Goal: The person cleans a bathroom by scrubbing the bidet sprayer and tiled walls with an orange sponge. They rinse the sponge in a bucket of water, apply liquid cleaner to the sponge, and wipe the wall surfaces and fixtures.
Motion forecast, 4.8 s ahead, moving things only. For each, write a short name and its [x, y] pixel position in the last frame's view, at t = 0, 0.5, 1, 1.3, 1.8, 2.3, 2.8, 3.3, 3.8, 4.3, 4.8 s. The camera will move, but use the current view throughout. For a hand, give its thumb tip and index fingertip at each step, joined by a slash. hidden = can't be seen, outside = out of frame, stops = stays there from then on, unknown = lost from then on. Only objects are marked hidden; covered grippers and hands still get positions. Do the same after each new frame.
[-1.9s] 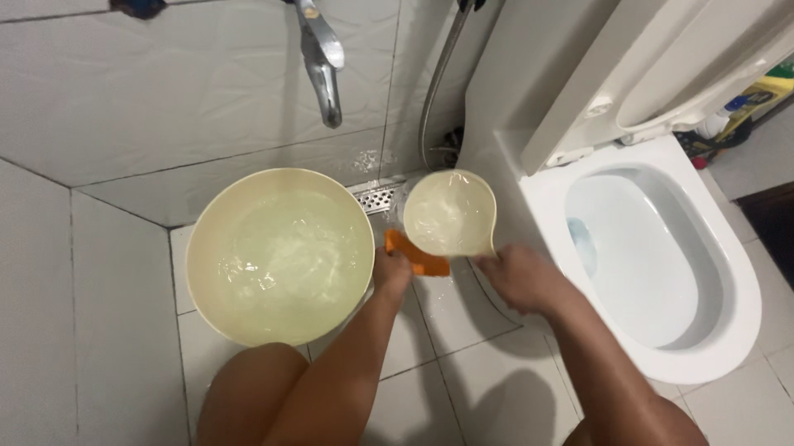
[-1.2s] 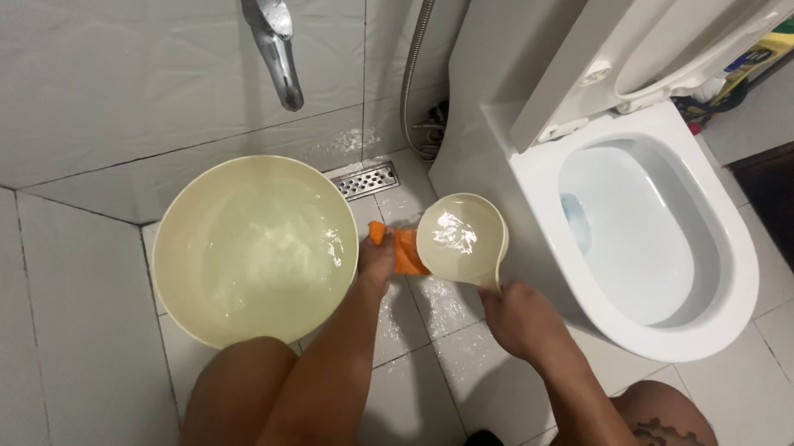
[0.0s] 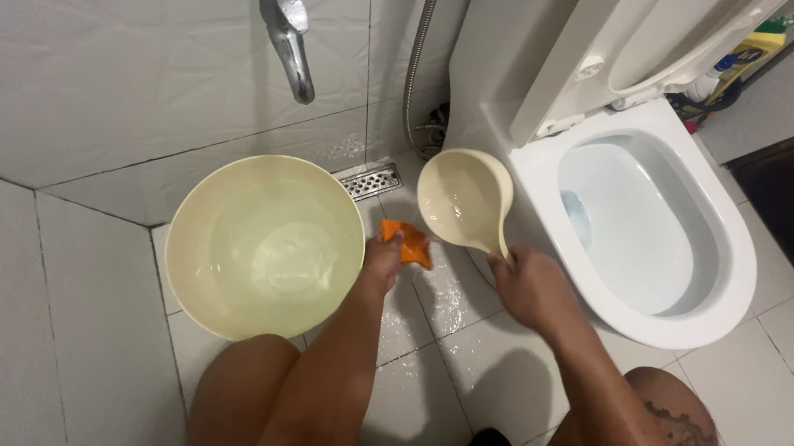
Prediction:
orange sponge: [407, 244] [420, 249] [433, 255] [436, 240] [453, 220] [460, 194] [500, 162] [462, 145] [433, 213] [427, 193] [421, 198]
cream plastic water dipper: [465, 201] [374, 205] [362, 234] [292, 208] stops
metal bidet sprayer with hose: hidden hidden hidden hidden outside outside outside [431, 82] [410, 138] [391, 130] [385, 133]
left hand: [399, 232]/[400, 231] [421, 237]/[422, 238] [420, 253]/[419, 238] [413, 214]/[424, 212] [437, 146]/[418, 130] outside outside [452, 89]/[471, 87] [427, 123]/[435, 145] [411, 111]/[419, 127] [399, 115]/[404, 126]
right hand: [492, 254]/[506, 268] [397, 245]/[410, 251] [350, 234]/[359, 233] [452, 228]/[461, 218] [461, 214]/[471, 202] [478, 185]/[471, 173] [519, 157]/[495, 154] [466, 147]/[468, 116] [443, 195]/[423, 188] [433, 182]/[436, 182] [426, 193]/[434, 190]

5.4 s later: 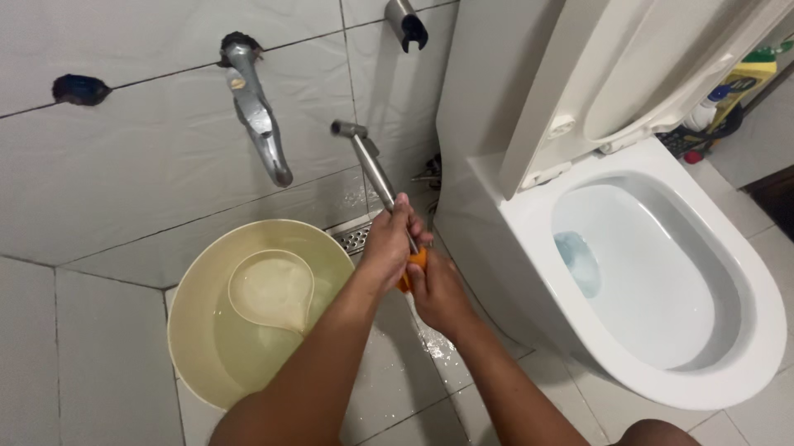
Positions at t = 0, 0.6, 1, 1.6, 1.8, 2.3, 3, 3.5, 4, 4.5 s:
orange sponge: [413, 266] [394, 273] [410, 268] [447, 263] [455, 239] [446, 221] [421, 239] [435, 235] [425, 241] [443, 252]
metal bidet sprayer with hose: [368, 161] [333, 148] [355, 146] [361, 134] [378, 148] [403, 180] [403, 182] [407, 178] [411, 169] [422, 22]
left hand: [398, 194]/[409, 213] [369, 179]/[381, 198] [386, 182]/[391, 206] [370, 173]/[402, 184] [375, 179]/[410, 187] [390, 179]/[416, 174] [396, 179]/[419, 181] [397, 173]/[421, 182] [407, 168]/[426, 175] [455, 21]/[444, 25]
right hand: [412, 266]/[417, 258] [396, 279]/[397, 269] [415, 273]/[413, 260] [453, 269]/[456, 254] [470, 248]/[465, 232] [455, 227]/[450, 210] [420, 227]/[411, 224] [445, 232]/[433, 226] [421, 248]/[428, 230] [446, 252]/[448, 235]

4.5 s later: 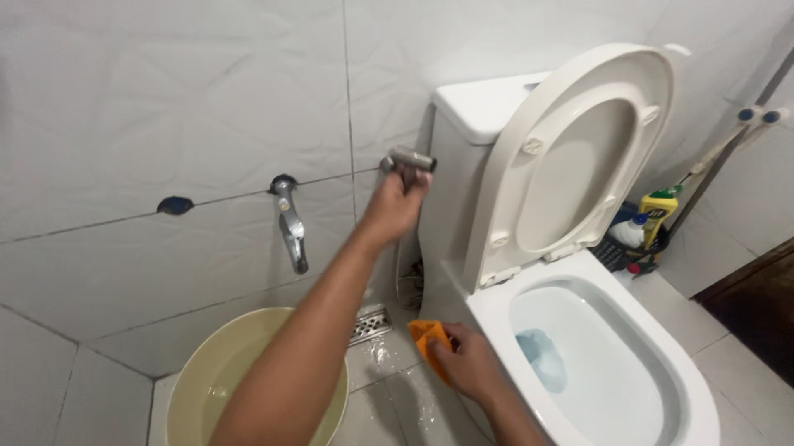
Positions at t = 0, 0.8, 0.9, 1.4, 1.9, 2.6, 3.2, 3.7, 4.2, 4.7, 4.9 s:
orange sponge: [431, 344] [437, 359] [434, 354] [441, 350] [411, 427] [386, 434] outside [389, 432] [389, 428] [391, 378] [450, 324]
cream plastic water dipper: [287, 376] [287, 376] [287, 376] [287, 376] [287, 376] [287, 376] [293, 404] [272, 414] [264, 388] [419, 250] [618, 130]
metal bidet sprayer with hose: [409, 175] [398, 129] [396, 125] [398, 152] stops
left hand: [431, 176]/[424, 176] [416, 144]/[406, 140] [416, 144]/[406, 139] [418, 337]/[388, 324] [395, 431]/[399, 431] [385, 431]/outside outside [376, 435]/[383, 444] [378, 431]/[382, 431] [405, 372]/[411, 374] [462, 328]/[464, 329]
right hand: [432, 344]/[435, 330] [443, 350]/[434, 345] [442, 348]/[434, 343] [460, 342]/[443, 343] [358, 366]/[359, 363] [335, 371]/[335, 373] [327, 376]/[338, 369] [329, 391]/[317, 360] [329, 379]/[331, 365] [503, 352]/[486, 289] [668, 311]/[626, 242]

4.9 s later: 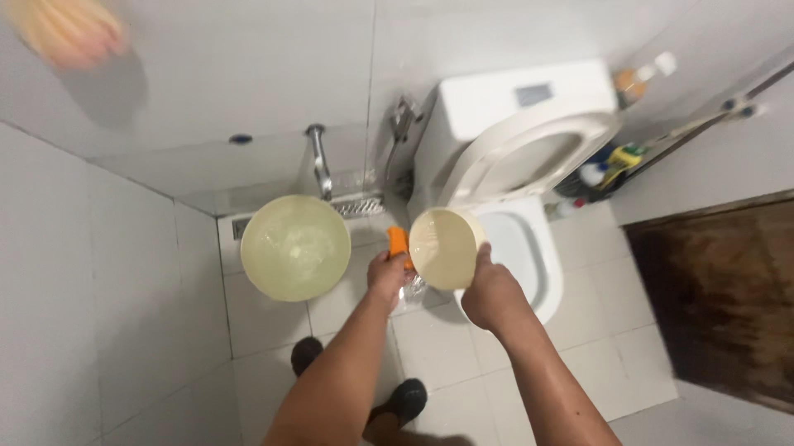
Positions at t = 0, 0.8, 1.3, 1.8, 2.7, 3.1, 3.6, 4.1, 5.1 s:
orange sponge: [399, 247] [413, 197] [387, 198] [392, 225] [310, 326] [298, 320] [311, 327] [354, 322] [454, 289]
cream plastic water dipper: [447, 249] [499, 49] [452, 46] [437, 107] [294, 242] [311, 240] [286, 247] [387, 215] [471, 166]
left hand: [404, 252]/[407, 251] [400, 194]/[401, 195] [372, 194]/[373, 195] [380, 221]/[382, 223] [296, 329]/[302, 328] [286, 325]/[291, 325] [298, 331]/[303, 330] [340, 323]/[342, 323] [417, 269]/[421, 274]
right hand: [482, 288]/[493, 246] [545, 106]/[555, 130] [482, 97]/[492, 95] [474, 171]/[480, 183] [327, 262]/[329, 240] [319, 263]/[327, 260] [309, 287]/[309, 299] [401, 241]/[402, 260] [424, 214]/[426, 231]

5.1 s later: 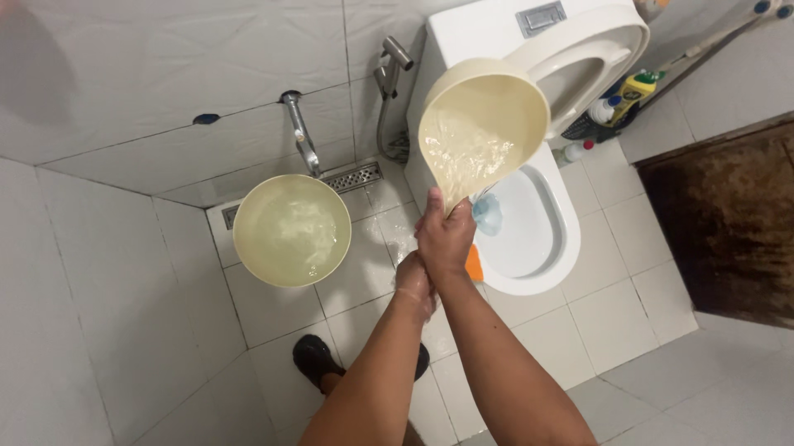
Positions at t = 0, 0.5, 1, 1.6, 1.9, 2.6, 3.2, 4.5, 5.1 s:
orange sponge: [473, 264] [451, 264] [431, 265] [374, 299] [317, 316] [284, 312] [342, 316] [407, 301] [384, 278]
cream plastic water dipper: [484, 128] [499, 132] [507, 183] [405, 231] [318, 225] [285, 239] [352, 276] [480, 339] [446, 282]
left hand: [429, 248]/[434, 253] [431, 260]/[437, 275] [433, 264]/[430, 271] [368, 303]/[365, 303] [313, 322]/[312, 323] [274, 321]/[277, 319] [331, 315]/[338, 312] [399, 305]/[399, 302] [383, 284]/[387, 286]
right hand: [431, 190]/[435, 208] [453, 195]/[463, 189] [487, 245]/[499, 246] [432, 274]/[439, 266] [350, 256]/[354, 249] [308, 262]/[308, 263] [382, 329]/[383, 307] [487, 362]/[485, 365] [470, 355]/[473, 323]

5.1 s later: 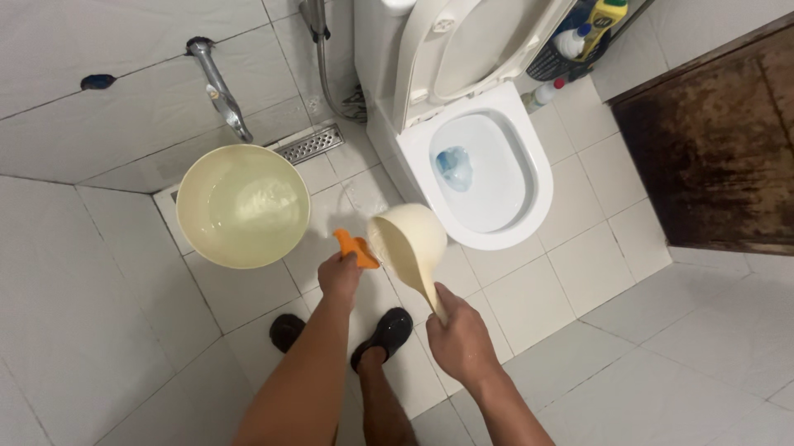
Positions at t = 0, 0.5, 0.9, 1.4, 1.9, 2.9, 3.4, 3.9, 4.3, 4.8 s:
orange sponge: [356, 249] [376, 229] [344, 267] [316, 270] [359, 234] [625, 91] [669, 7] [674, 12] [644, 17] [570, 42]
cream plastic water dipper: [408, 244] [417, 198] [366, 221] [232, 186] [232, 186] [232, 186] hidden hidden hidden hidden
left hand: [354, 255]/[360, 258] [368, 229]/[369, 234] [333, 264]/[333, 266] [303, 267]/[308, 269] [340, 220]/[342, 214] [630, 70]/[617, 78] outside [685, 1]/[665, 7] [652, 6]/[633, 16] [568, 31]/[553, 48]
right hand: [437, 316]/[440, 284] [445, 295]/[452, 256] [395, 272]/[393, 262] [293, 222]/[309, 206] [366, 237]/[370, 230] [698, 110]/[679, 95] [789, 74]/[757, 81] outside/[772, 51] [726, 14]/[715, 15] [602, 37]/[617, 5]

